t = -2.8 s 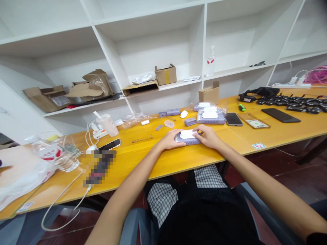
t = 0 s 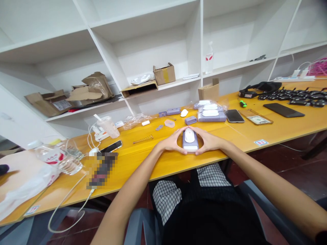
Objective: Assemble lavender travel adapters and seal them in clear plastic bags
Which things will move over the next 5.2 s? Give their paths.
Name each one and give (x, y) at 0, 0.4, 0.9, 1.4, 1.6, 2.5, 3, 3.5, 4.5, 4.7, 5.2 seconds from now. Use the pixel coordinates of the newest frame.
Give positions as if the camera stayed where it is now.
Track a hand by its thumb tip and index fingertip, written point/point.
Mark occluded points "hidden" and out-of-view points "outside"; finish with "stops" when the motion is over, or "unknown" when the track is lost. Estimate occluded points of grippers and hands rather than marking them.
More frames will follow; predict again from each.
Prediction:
lavender pack with white oval lid: (190, 140) (190, 140) (191, 134) (187, 133) stops
left hand: (187, 155)/(189, 127) (188, 154)/(189, 128) (183, 141)/(181, 129) (174, 136)/(176, 132) (174, 136)/(173, 130) (175, 136)/(174, 131) (175, 136)/(175, 131) (173, 135)/(173, 126) (169, 133)/(166, 128) (166, 132)/(165, 130) (159, 137)/(158, 132)
right hand: (195, 155)/(188, 126) (196, 155)/(188, 128) (193, 143)/(191, 125) (196, 137)/(193, 125) (201, 136)/(197, 124) (201, 134)/(200, 128) stops

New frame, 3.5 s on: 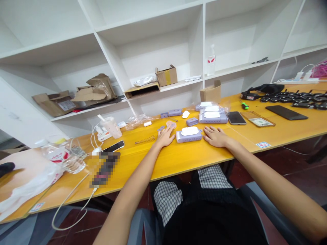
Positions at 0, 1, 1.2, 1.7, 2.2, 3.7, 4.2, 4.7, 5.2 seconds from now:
lavender pack with white oval lid: (189, 135) (189, 135) (189, 135) (189, 135) (189, 135) (189, 134) (188, 128) stops
clear pen-like tool: (145, 140) (145, 140) (145, 140) (145, 139) (152, 141) (194, 139) (197, 132) (194, 134) (195, 135)
small flat lavender piece: (161, 129) (162, 129) (162, 130) (163, 134) (163, 134) (166, 136) (189, 147) stops
left hand: (175, 136)/(175, 127) (171, 134)/(168, 129) (168, 133)/(167, 131) (161, 138)/(160, 133) (156, 134)/(156, 128) (169, 141)/(171, 135) (187, 152)/(190, 139) stops
right hand: (203, 136)/(203, 130) (203, 136)/(202, 130) (203, 136)/(202, 131) (203, 136)/(202, 131) (203, 136)/(202, 132) (187, 141)/(190, 143) (190, 136)/(192, 135) (189, 139)/(191, 140) (188, 140)/(190, 143)

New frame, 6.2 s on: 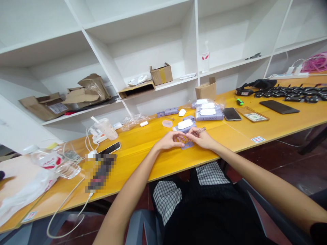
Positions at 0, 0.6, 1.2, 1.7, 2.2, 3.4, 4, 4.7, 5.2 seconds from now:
clear pen-like tool: (197, 131) (196, 131) (196, 132) (198, 135) (196, 138) (194, 138) (190, 139) (190, 139) (193, 138)
left hand: (186, 147)/(187, 138) (186, 149)/(187, 139) (184, 146)/(184, 141) (184, 145)/(183, 142) (180, 153)/(183, 142) (183, 151)/(185, 141) stops
right hand: (186, 134)/(190, 138) (186, 134)/(188, 137) (186, 135)/(187, 141) (185, 146)/(188, 140) (185, 147)/(187, 142) (184, 148)/(184, 144) (185, 149)/(183, 147) stops

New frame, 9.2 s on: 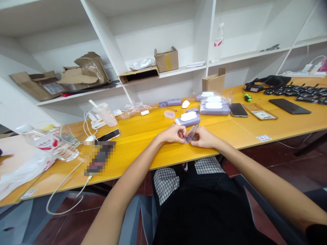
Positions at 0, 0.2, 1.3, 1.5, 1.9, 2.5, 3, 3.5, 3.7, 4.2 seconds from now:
clear pen-like tool: (193, 132) (193, 132) (191, 134) (189, 134) (187, 127) (175, 131) (175, 131) (177, 129) stops
left hand: (186, 144)/(184, 137) (186, 144)/(184, 137) (186, 144)/(183, 138) (189, 144)/(186, 137) (191, 143)/(188, 138) (187, 141)/(185, 138) (187, 136)/(184, 136) (189, 138)/(188, 135) stops
right hand: (191, 142)/(186, 139) (190, 141)/(185, 139) (193, 143)/(186, 137) (192, 142)/(188, 137) (191, 142)/(191, 136) (190, 142)/(189, 136) (190, 143)/(187, 132) stops

